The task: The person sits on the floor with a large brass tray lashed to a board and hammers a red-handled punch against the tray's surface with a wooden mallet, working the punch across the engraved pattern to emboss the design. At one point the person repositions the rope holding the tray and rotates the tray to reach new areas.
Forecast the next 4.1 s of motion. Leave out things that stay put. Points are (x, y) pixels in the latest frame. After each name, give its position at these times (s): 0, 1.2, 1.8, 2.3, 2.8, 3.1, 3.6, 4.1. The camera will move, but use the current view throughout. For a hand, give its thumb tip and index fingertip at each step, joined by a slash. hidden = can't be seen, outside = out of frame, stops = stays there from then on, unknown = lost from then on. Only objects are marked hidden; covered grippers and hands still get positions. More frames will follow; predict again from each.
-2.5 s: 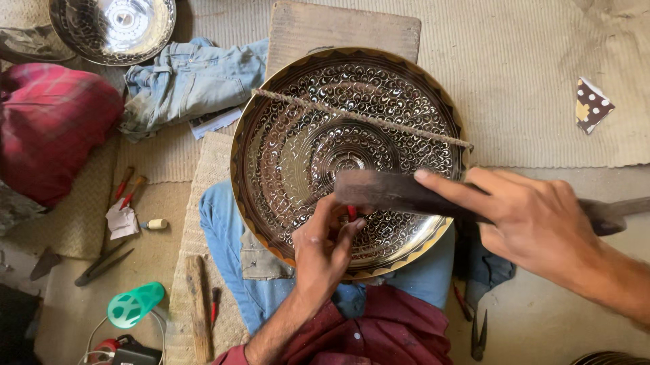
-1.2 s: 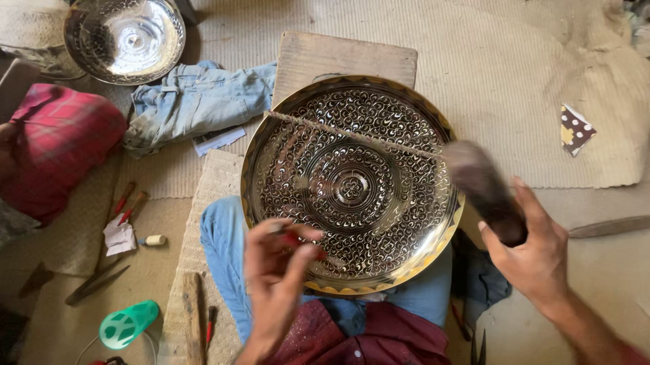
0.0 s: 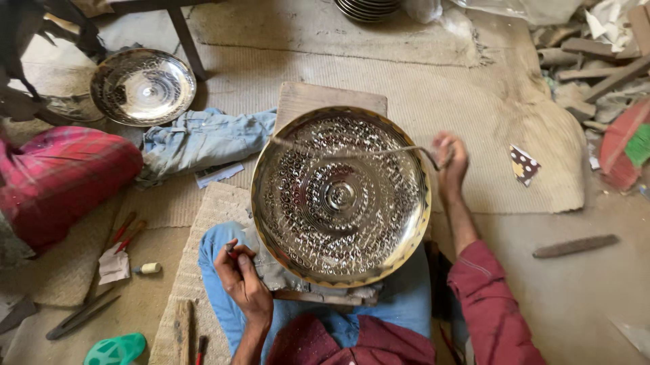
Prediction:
brass tray with fine scroll pattern: (340, 196) (342, 199) (449, 147) (485, 154) (509, 235) (500, 256) (485, 251) (485, 251)
red-handled punch: (233, 251) (235, 244) (232, 248) (232, 247) (233, 242) (239, 237) (202, 149) (153, 81)
twisted rope: (355, 154) (273, 134) stops
left hand: (241, 254)/(234, 241) (244, 249)/(239, 236) (240, 252)/(234, 238) (238, 252)/(235, 239) (239, 248)/(236, 234) (246, 243)/(244, 232) (213, 138)/(216, 144) (156, 69)/(152, 73)
right hand: (453, 123)/(438, 124) (426, 182)/(399, 175) (514, 254)/(501, 220) (532, 260)/(526, 224) (527, 233)/(510, 211) (498, 240)/(480, 218) (409, 175)/(406, 176) (380, 171)/(388, 172)

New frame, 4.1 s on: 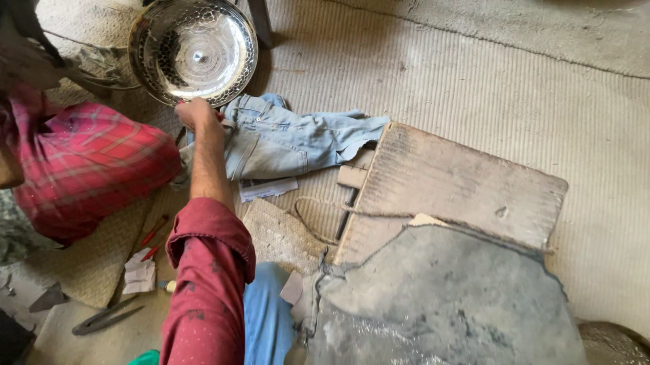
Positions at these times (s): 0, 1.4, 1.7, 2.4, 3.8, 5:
brass tray with leaf pattern: (195, 54) (177, 119) (281, 224) outside (441, 362) outside
red-handled punch: (183, 103) hidden hidden outside hidden outside
left hand: (188, 85)/(183, 87) (220, 350)/outside unknown
right hand: (512, 316)/(522, 312) outside outside outside outside outside

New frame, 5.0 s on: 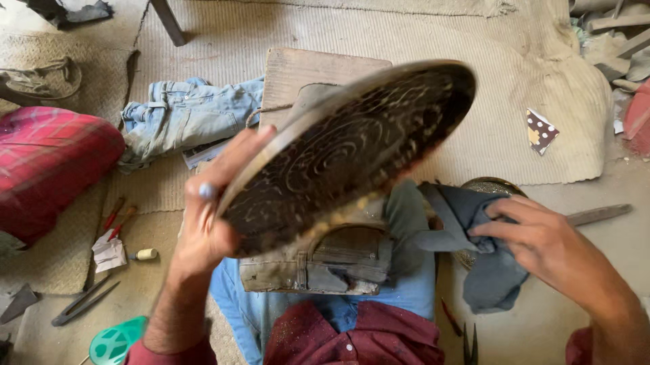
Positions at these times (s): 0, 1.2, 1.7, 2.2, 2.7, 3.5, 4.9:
brass tray with leaf pattern: (343, 157) (323, 184) (325, 181) stops
red-handled punch: (206, 193) hidden (242, 115) (229, 87) (211, 49) (222, 139) (236, 121)
twisted rope: (269, 109) hidden hidden hidden (348, 77) (337, 138) (335, 139)
dark grey rag: (482, 243) (493, 322) stops
left hand: (212, 206)/(256, 147) (238, 121)/(258, 123) (270, 113)/(265, 90) (287, 108)/(279, 85) (239, 47)/(241, 55) (240, 136)/(229, 131) (244, 125)/(239, 127)
right hand: (509, 254)/(474, 228) (453, 278)/(456, 248) (443, 186)/(451, 160) (387, 123)/(401, 108) (452, 97)/(461, 85) (443, 193)/(439, 180) (421, 156)/(425, 140)

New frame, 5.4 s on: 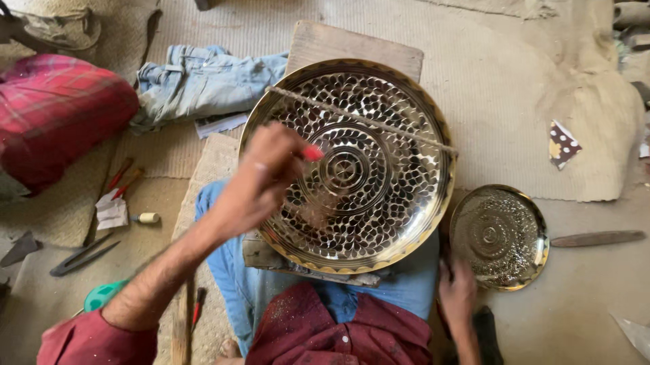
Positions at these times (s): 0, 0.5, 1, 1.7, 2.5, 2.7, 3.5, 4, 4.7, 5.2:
dark wooden mallet: (445, 253) (443, 284) (527, 300) (497, 315) (513, 349) (417, 287) (449, 273) (429, 277) (409, 274) (518, 283)
red-handled punch: (310, 153) (349, 213) (354, 230) (351, 239) (354, 247) (356, 242) (355, 239) (354, 242) (355, 243) (356, 233)
left hand: (291, 162)/(305, 157) (344, 232)/(363, 205) (346, 247)/(377, 223) (337, 257)/(377, 233) (339, 256)/(377, 244) (343, 253)/(379, 238) (342, 246)/(374, 233) (338, 246)/(372, 234) (341, 249)/(372, 236) (347, 247)/(377, 222)
right hand: (441, 258)/(453, 239) (447, 291)/(452, 271) (459, 335)/(481, 299) (421, 326)/(435, 326) (434, 323)/(451, 313) (420, 314)/(444, 294) (419, 303)/(443, 269) (421, 305)/(448, 266) (417, 307)/(437, 274) (439, 296)/(498, 270)

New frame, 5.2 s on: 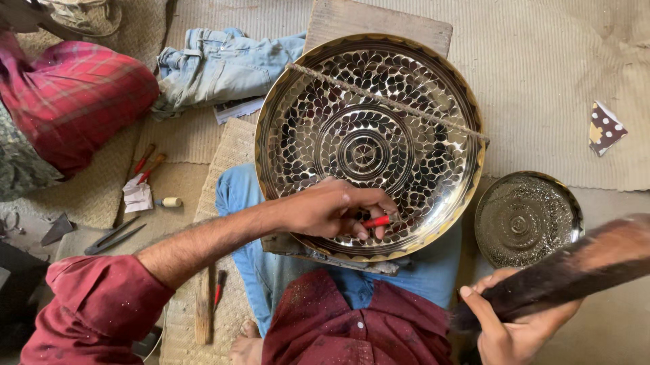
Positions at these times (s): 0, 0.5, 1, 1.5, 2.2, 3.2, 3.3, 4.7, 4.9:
dark wooden mallet: (554, 279) (469, 242) (443, 242) (480, 240) (467, 228) (451, 200) (443, 209) (442, 214) (501, 231)
red-handled punch: (377, 221) (377, 214) (376, 215) (377, 215) (364, 197) (368, 198) (369, 198) (366, 196) (355, 189)
left hand: (367, 235)/(399, 210) (371, 230)/(392, 202) (370, 230)/(393, 201) (364, 229)/(389, 204) (363, 209)/(374, 183) (367, 209)/(379, 181) (366, 212)/(377, 183) (361, 209)/(374, 178) (357, 207)/(358, 173)
right hand: (464, 288)/(532, 264) (456, 282)/(486, 233) (455, 281)/(476, 225) (452, 282)/(479, 227) (469, 265)/(492, 219) (471, 251)/(471, 176) (476, 251)/(466, 182) (472, 254)/(478, 196) (451, 253)/(482, 229)

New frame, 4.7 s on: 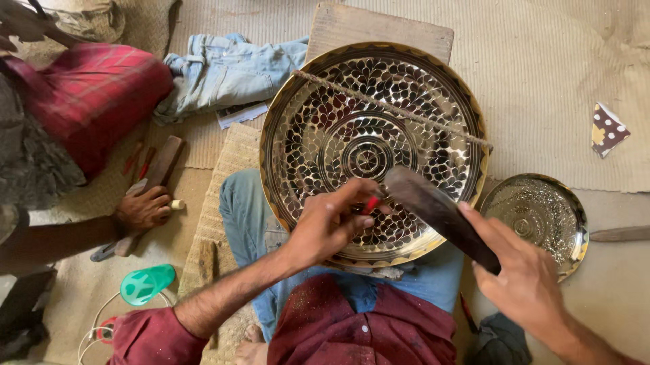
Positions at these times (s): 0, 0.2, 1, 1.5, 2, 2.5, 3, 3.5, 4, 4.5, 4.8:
dark wooden mallet: (447, 220) (505, 237) (475, 201) (445, 215) (469, 206) (451, 214) (501, 187) (582, 192) (463, 186) (439, 201) (462, 186)
red-handled punch: (371, 204) (360, 196) (373, 209) (373, 207) (370, 209) (371, 207) (366, 203) (368, 200) stops
left hand: (366, 216)/(379, 186) (362, 214)/(362, 180) (370, 222)/(381, 189) (368, 219)/(381, 195) (368, 225)/(378, 193) (363, 218)/(382, 192) (362, 213)/(373, 187) (362, 214)/(377, 185) (364, 208)/(373, 180) stops
right hand: (477, 260)/(482, 202) (456, 258)/(487, 235) (473, 258)/(483, 198) (477, 255)/(479, 192) (474, 258)/(474, 191) (477, 257)/(471, 191) (476, 249)/(498, 182) (490, 230)/(536, 191) (475, 240)/(470, 170) (477, 235)/(473, 165) (480, 239)/(474, 171)

